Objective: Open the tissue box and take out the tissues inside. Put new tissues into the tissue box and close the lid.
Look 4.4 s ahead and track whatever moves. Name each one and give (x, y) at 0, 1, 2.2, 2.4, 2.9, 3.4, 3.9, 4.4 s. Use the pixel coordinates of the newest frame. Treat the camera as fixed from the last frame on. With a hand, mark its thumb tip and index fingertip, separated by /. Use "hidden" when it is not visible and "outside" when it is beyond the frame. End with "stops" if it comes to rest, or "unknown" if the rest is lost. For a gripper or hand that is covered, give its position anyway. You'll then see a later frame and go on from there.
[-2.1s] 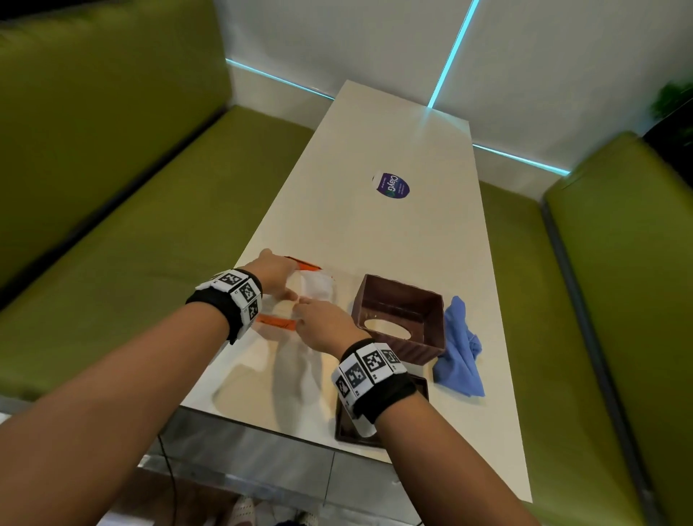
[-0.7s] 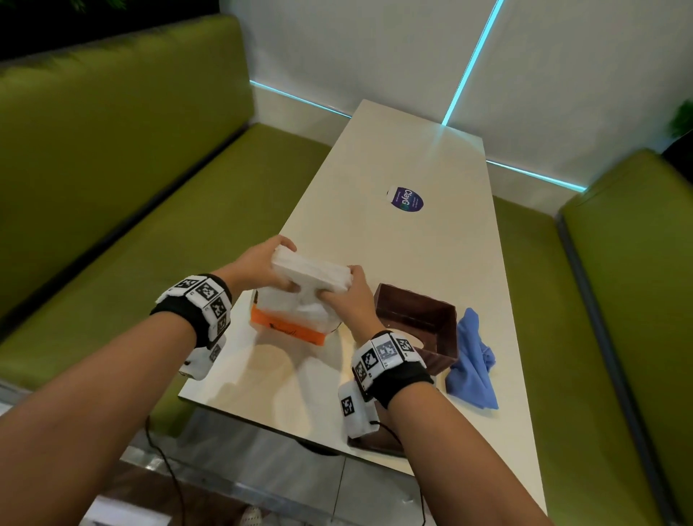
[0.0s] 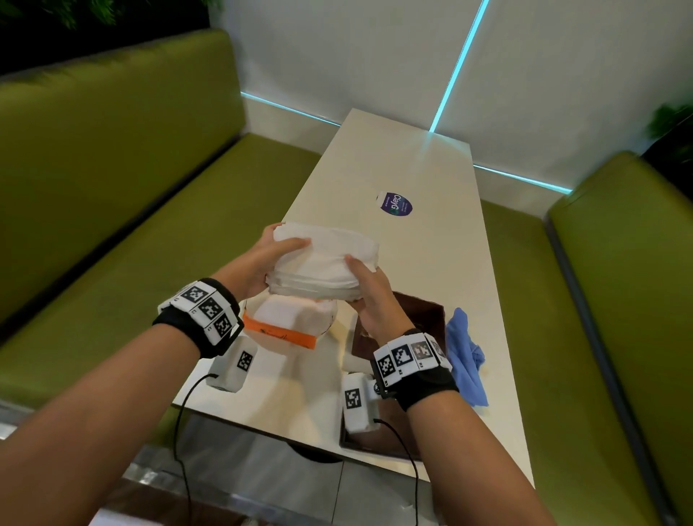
stack of white tissues: (322, 261) (413, 313) (399, 324) stops
stack of white tissues: (292, 314) (292, 314) (292, 314) (292, 314) (292, 314) (305, 308) (293, 305) (292, 301)
orange plastic tissue wrapper: (287, 323) (287, 323) (287, 323) (287, 323) (292, 306) (293, 304) (284, 304) (272, 305)
left hand: (308, 241)/(288, 227) (385, 312)/(379, 298) (382, 308)/(380, 294) (383, 304)/(384, 290) (289, 294)/(305, 289) (297, 322)/(299, 302) (289, 325)/(295, 319) (301, 324)/(291, 306)
right hand: (344, 257)/(349, 253) (433, 324)/(436, 319) (419, 327)/(420, 319) (411, 329)/(411, 330) (305, 335)/(297, 325) (297, 340)/(299, 336) (302, 321)/(303, 300) (298, 316)/(305, 311)

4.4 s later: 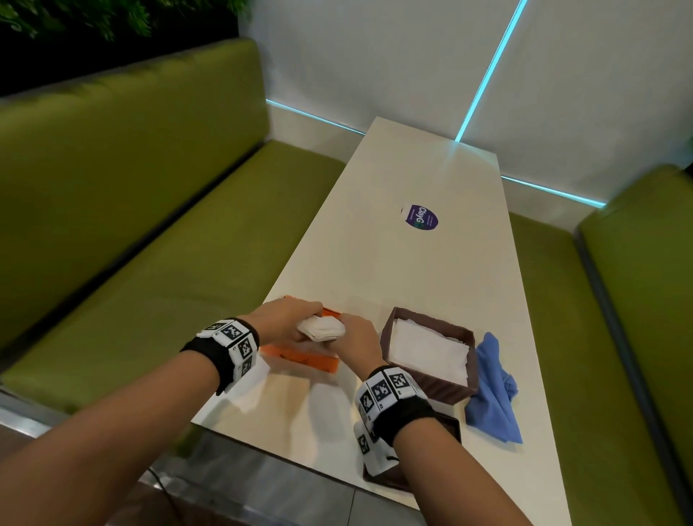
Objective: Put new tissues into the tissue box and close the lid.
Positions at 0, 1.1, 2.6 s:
stack of white tissues: (322, 328) (351, 282) (451, 330)
left hand: (326, 346)/(315, 326) (329, 283)/(329, 251) (370, 263)/(418, 283)
right hand: (323, 336)/(329, 331) (371, 285)/(379, 274) (451, 317)/(443, 306)

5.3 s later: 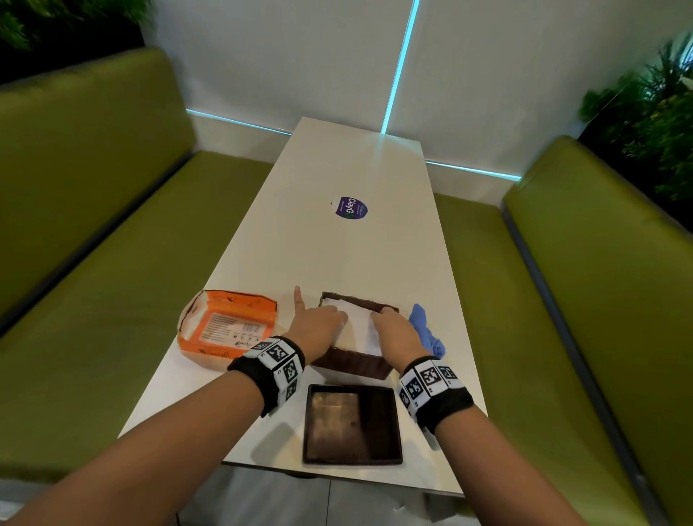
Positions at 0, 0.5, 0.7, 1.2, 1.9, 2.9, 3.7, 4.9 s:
dark brown tissue box lid: (352, 424) (352, 424) (352, 424) (352, 424) (345, 432) (353, 315) stops
stack of white tissues: (356, 328) (352, 324) (353, 324) (350, 323) (342, 322) stops
left hand: (317, 327)/(335, 325) (313, 326)/(330, 319) (326, 319)/(338, 316) (330, 327)/(338, 321) (303, 498)/(312, 477) (323, 302)/(315, 276) (332, 298)/(317, 278) (333, 299)/(328, 299)
right hand: (382, 327)/(376, 322) (381, 327)/(378, 326) (380, 326)/(376, 321) (375, 329)/(373, 315) (347, 493)/(354, 436) (387, 315)/(392, 323) (387, 315)/(387, 311) (366, 303)/(365, 321)

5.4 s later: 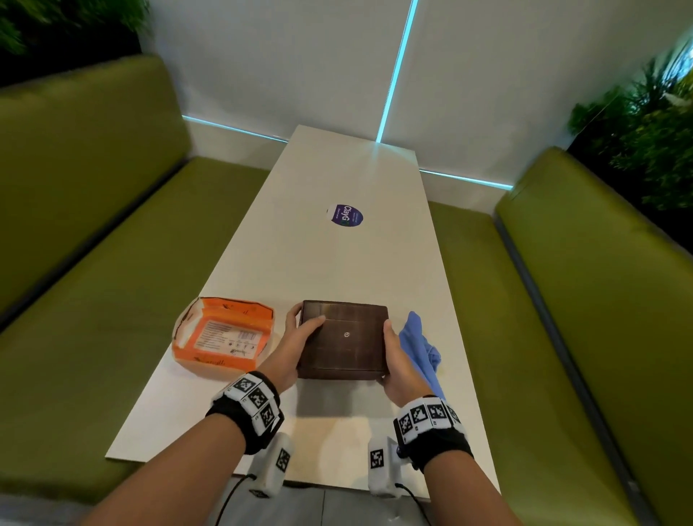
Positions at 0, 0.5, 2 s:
brown woven tissue box: (343, 345) (367, 351) (333, 339)
left hand: (326, 316)/(312, 305) (358, 387)/(376, 311) (283, 439)/(290, 429)
right hand: (384, 325)/(388, 321) (438, 336)/(376, 355) (354, 318)/(350, 314)

